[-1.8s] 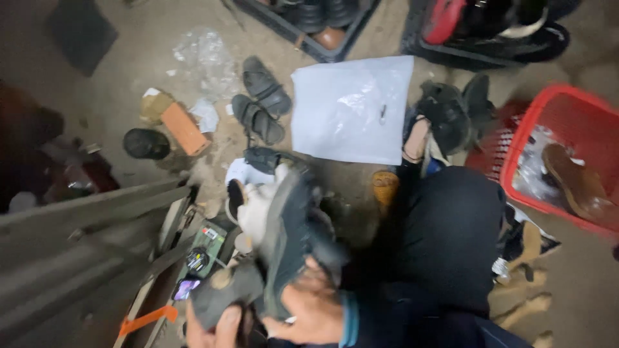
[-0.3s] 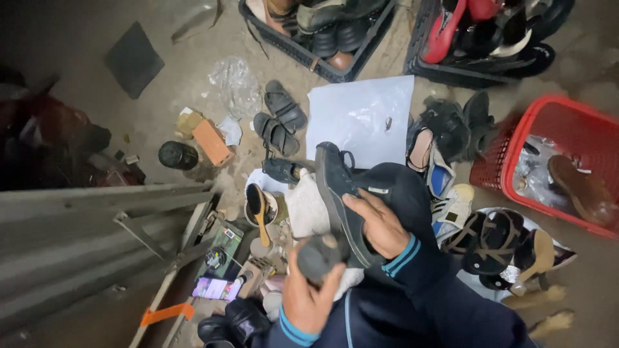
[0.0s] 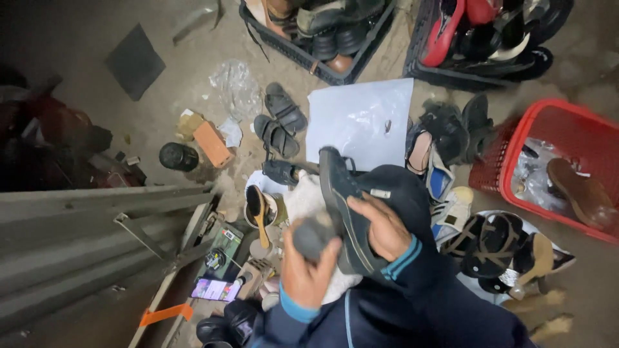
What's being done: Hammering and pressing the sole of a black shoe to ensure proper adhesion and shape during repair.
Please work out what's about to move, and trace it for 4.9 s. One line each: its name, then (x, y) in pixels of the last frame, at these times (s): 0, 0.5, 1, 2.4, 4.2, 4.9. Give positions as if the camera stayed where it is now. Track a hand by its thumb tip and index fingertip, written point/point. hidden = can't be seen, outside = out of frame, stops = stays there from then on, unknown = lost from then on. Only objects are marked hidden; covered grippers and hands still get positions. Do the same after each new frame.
black lace-up sneaker: (348, 211) (350, 216) (334, 240) (325, 236) (369, 260) (363, 265)
dark metal cobbler's hammer: (315, 236) (312, 223) (278, 242) (249, 242) (266, 243) (266, 261)
left hand: (336, 245)/(307, 223) (335, 233)/(297, 208) (299, 245)/(266, 227) (261, 241)/(245, 223) (277, 254)/(267, 234) (284, 269)/(264, 245)
right hand: (353, 201)/(344, 191) (353, 208)/(347, 202) (325, 242)/(318, 236) (317, 253)/(330, 261) (349, 300)/(328, 304) (346, 285)/(322, 287)

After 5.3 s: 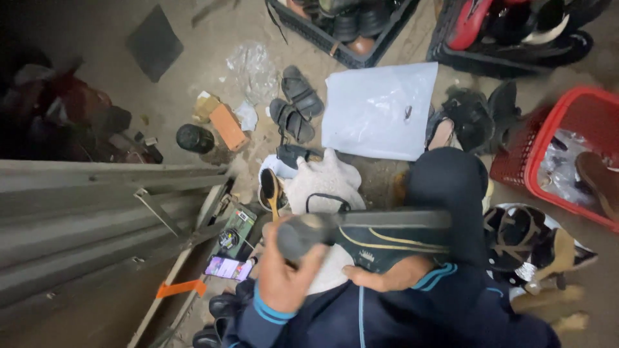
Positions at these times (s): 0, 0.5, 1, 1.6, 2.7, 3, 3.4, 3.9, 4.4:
black lace-up sneaker: (385, 238) (397, 233) (380, 242) (376, 239) (335, 239) (335, 235) (337, 236) (335, 208) (346, 217)
dark metal cobbler's hammer: (304, 235) (306, 232) (312, 244) (288, 235) (293, 242) (288, 222) (286, 209) (287, 221) (278, 223)
left hand: (325, 248)/(299, 218) (319, 242)/(299, 218) (328, 255)/(301, 222) (305, 244)/(285, 222) (310, 244)/(286, 224) (307, 222)/(288, 207) (306, 211)/(289, 197) (303, 224)/(280, 208) (292, 227)/(276, 214)
right hand: (345, 271)/(341, 242) (384, 254)/(380, 236) (348, 262)/(349, 245) (349, 258)/(345, 252) (333, 231)/(338, 196) (331, 228)/(337, 195) (333, 226)/(341, 192) (331, 224)/(331, 213) (316, 237)/(312, 211)

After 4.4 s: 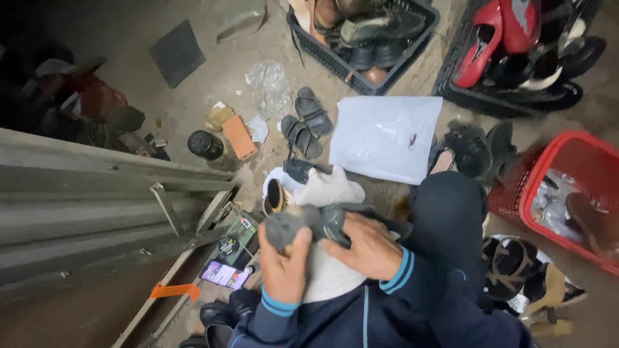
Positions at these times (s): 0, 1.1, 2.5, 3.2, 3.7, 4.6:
black lace-up sneaker: (353, 227) (345, 211) (332, 216) (334, 226) (338, 239) (341, 242)
dark metal cobbler's hammer: (290, 225) (287, 249) (307, 250) (294, 233) (275, 202) (282, 219)
left hand: (304, 230)/(288, 217) (304, 255)/(282, 237) (329, 255)/(293, 235) (314, 237)/(281, 219) (294, 210)/(271, 199) (301, 229)/(280, 215)
right hand: (324, 244)/(321, 219) (322, 270)/(353, 266) (331, 221)/(327, 225) (333, 240)/(324, 220) (338, 253)/(326, 231) (337, 244)/(334, 237)

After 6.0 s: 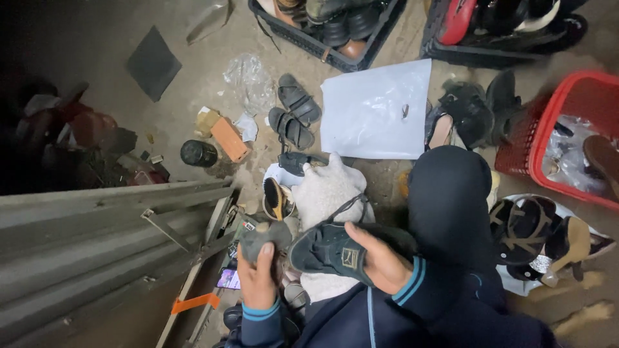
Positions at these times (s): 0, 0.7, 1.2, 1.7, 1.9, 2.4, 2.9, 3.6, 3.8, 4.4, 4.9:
black lace-up sneaker: (348, 251) (385, 237) (387, 223) (387, 246) (374, 246) (379, 256) (381, 252) (337, 251) (334, 248) (335, 250) (334, 253)
dark metal cobbler's hammer: (265, 241) (310, 240) (301, 241) (315, 247) (318, 255) (317, 268) (319, 273) (293, 235) (293, 246) (294, 222) (279, 204)
left hand: (270, 246)/(254, 228) (323, 248)/(299, 222) (321, 249)/(297, 227) (332, 257)/(306, 230) (340, 271)/(308, 237) (335, 280)/(304, 248) (341, 295)/(299, 252) (312, 245)/(287, 226) (309, 248)/(291, 231) (310, 227)/(290, 211) (301, 215)/(282, 205)
right hand: (345, 223)/(314, 233) (341, 285)/(343, 239) (357, 272)/(358, 230) (365, 268)/(362, 237) (381, 251)/(377, 230) (349, 290)/(342, 270) (341, 303)/(339, 294) (334, 240)/(343, 201) (329, 236)/(335, 200) (330, 238)/(333, 200) (327, 240)/(325, 202)

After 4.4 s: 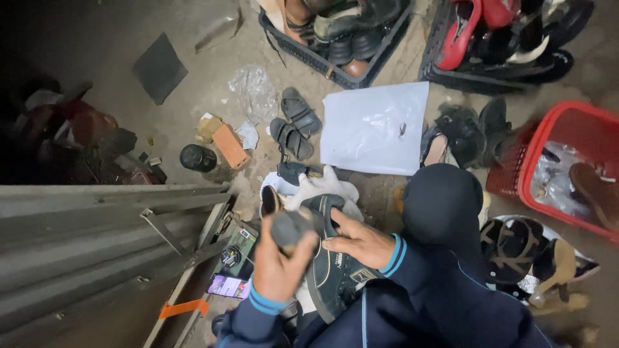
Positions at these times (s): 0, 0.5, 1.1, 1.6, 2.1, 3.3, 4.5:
black lace-up sneaker: (331, 257) (330, 260) (327, 248) (327, 241) (345, 224) (337, 214) (327, 225)
dark metal cobbler's hammer: (294, 226) (280, 207) (281, 230) (264, 233) (296, 253) (291, 260) (283, 229)
left hand: (309, 231)/(291, 215) (301, 219)/(282, 209) (305, 240)/(277, 222) (278, 239)/(263, 223) (309, 257)/(285, 238) (311, 264)/(287, 244) (301, 233)/(269, 220)
right hand: (327, 245)/(331, 209) (324, 246)/(323, 210) (319, 257)/(319, 201) (331, 268)/(316, 232) (322, 250)/(312, 232) (326, 251)/(331, 208) (319, 225)/(309, 206)

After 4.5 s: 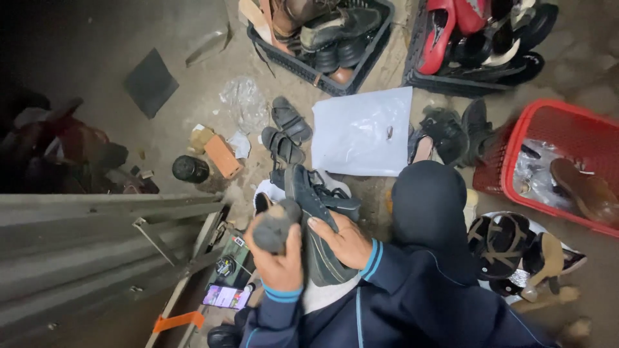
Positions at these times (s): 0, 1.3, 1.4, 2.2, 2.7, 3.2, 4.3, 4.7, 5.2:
black lace-up sneaker: (319, 220) (325, 232) (326, 238) (327, 234) (326, 240) (325, 239) (319, 225) (324, 230) (326, 236)
dark metal cobbler's hammer: (277, 226) (265, 222) (258, 214) (272, 234) (256, 211) (271, 238) (316, 260) (290, 248) (271, 233)
left hand: (294, 229)/(262, 219) (285, 225)/(263, 216) (282, 217)/(251, 209) (283, 233)/(262, 221) (280, 215)/(249, 211) (288, 233)/(258, 221) (333, 263)/(300, 240) (312, 250)/(274, 230) (288, 238)/(265, 225)
right hand: (311, 220)/(301, 203) (314, 238)/(305, 227) (312, 239)/(303, 228) (317, 241)/(305, 229) (316, 248)/(305, 238) (319, 244)/(303, 226) (345, 206)/(332, 210) (331, 214)/(341, 218) (353, 242)/(325, 229)

